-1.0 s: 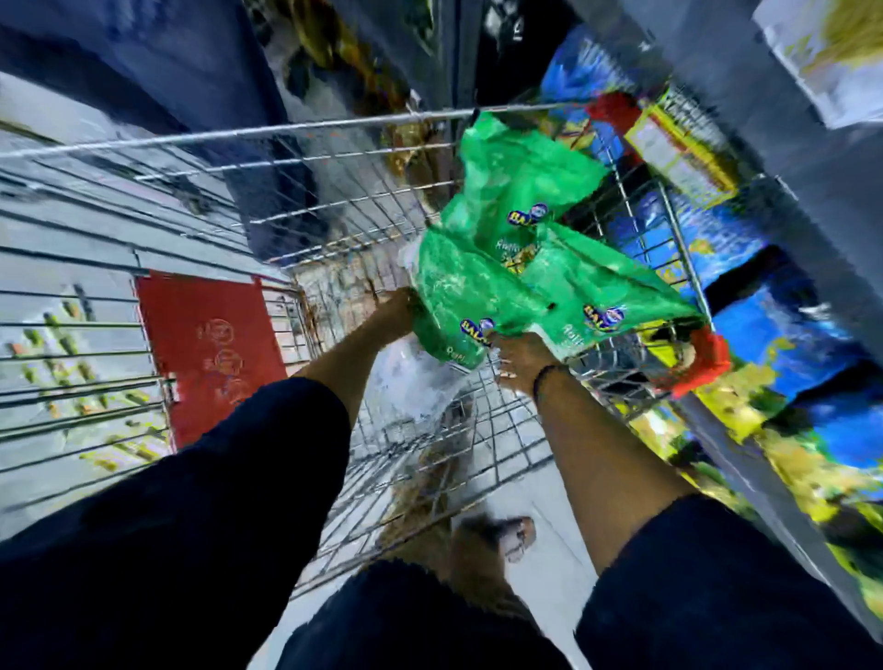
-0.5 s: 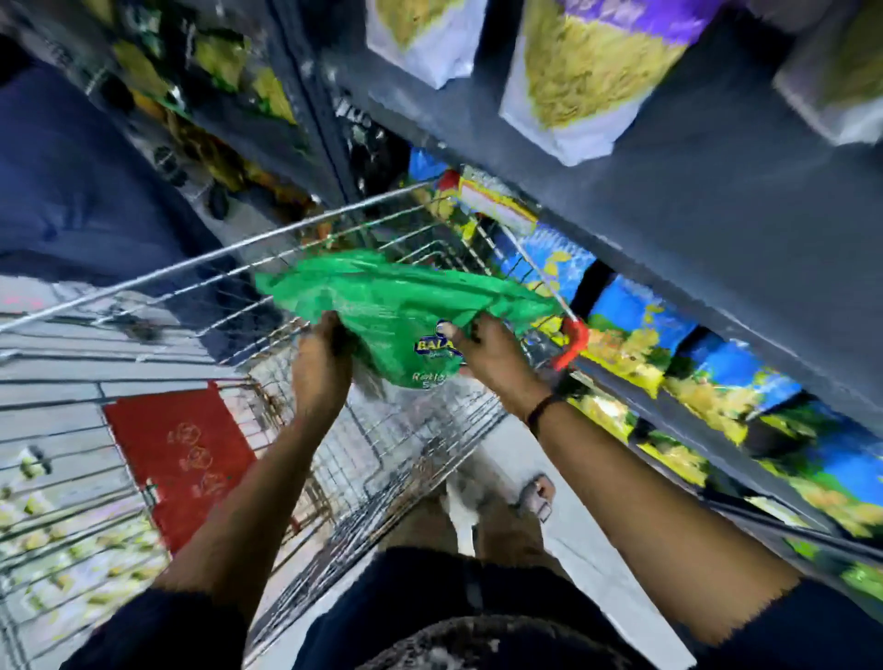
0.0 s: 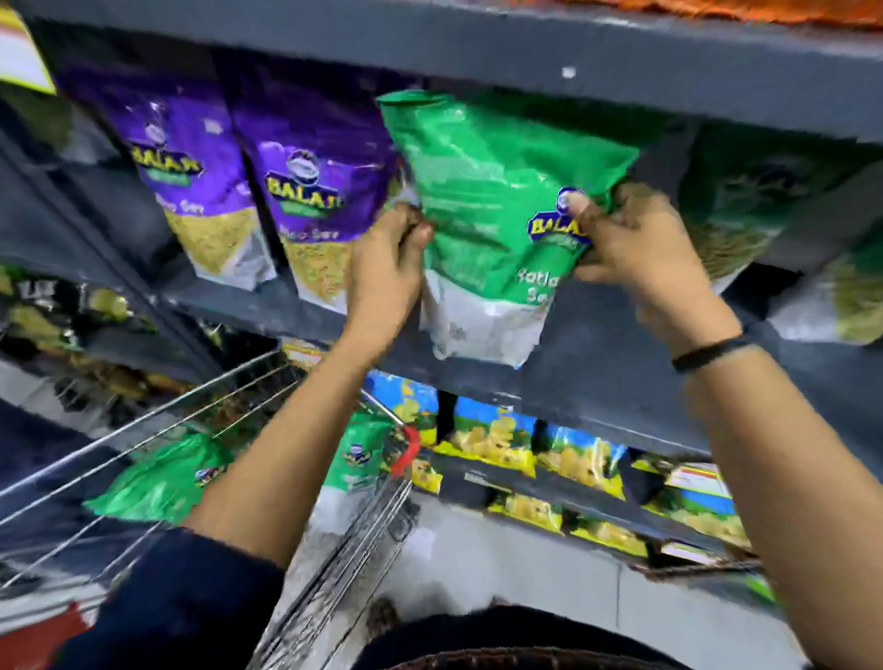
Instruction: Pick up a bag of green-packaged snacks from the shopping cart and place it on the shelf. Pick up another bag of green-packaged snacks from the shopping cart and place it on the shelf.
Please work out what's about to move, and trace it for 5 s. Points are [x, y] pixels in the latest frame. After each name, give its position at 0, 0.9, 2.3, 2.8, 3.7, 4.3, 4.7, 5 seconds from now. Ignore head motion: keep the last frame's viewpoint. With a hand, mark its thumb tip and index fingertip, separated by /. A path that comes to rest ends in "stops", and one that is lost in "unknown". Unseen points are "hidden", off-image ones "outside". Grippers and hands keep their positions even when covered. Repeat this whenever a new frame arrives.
green Balaji Ratlami Sev bag: [504, 221] [513, 249] [509, 243] stops
green Balaji Ratlami Sev bag: [352, 463] [352, 463] [315, 430] [526, 366] [796, 285] [763, 281] [644, 351] [644, 351]
left hand: [423, 229]/[424, 242] [465, 257]/[466, 255] [285, 424]/[276, 410] [472, 339]/[460, 304] [704, 223]/[712, 255] [699, 265]/[691, 270] [541, 316]/[564, 326] [232, 428]/[262, 435]
right hand: [555, 195]/[567, 218] [571, 277]/[548, 281] [338, 410]/[338, 412] [601, 320]/[585, 334] [843, 331]/[800, 329] [817, 332]/[785, 333] [681, 353]/[682, 353] [394, 401]/[390, 393]

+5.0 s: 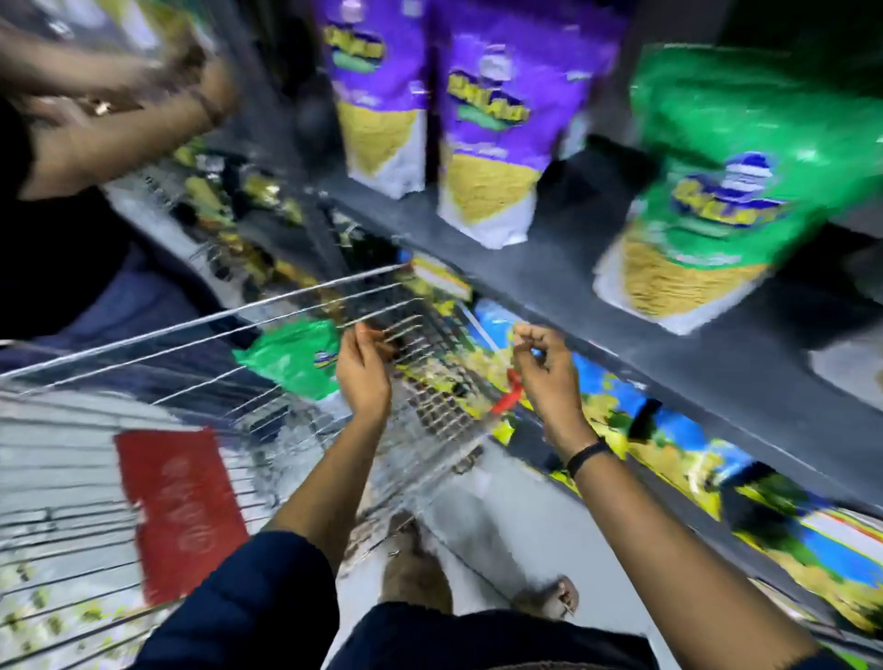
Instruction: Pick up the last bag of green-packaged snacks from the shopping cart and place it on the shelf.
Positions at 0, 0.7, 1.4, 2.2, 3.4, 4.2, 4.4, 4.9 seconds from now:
green Balaji Ratlami Sev bag: [853, 359] [853, 359] [853, 359] [853, 359] [853, 359] [853, 359] outside outside
green Balaji Ratlami Sev bag: [301, 362] [317, 374] [413, 318] outside outside outside stops
left hand: [359, 325]/[382, 339] [272, 373]/[259, 371] [336, 289]/[321, 276] outside outside [859, 289]/[812, 290] outside [719, 329]/[736, 341]
right hand: [515, 341]/[510, 333] [314, 349]/[326, 332] [490, 303]/[500, 318] outside outside outside outside [882, 457]/outside

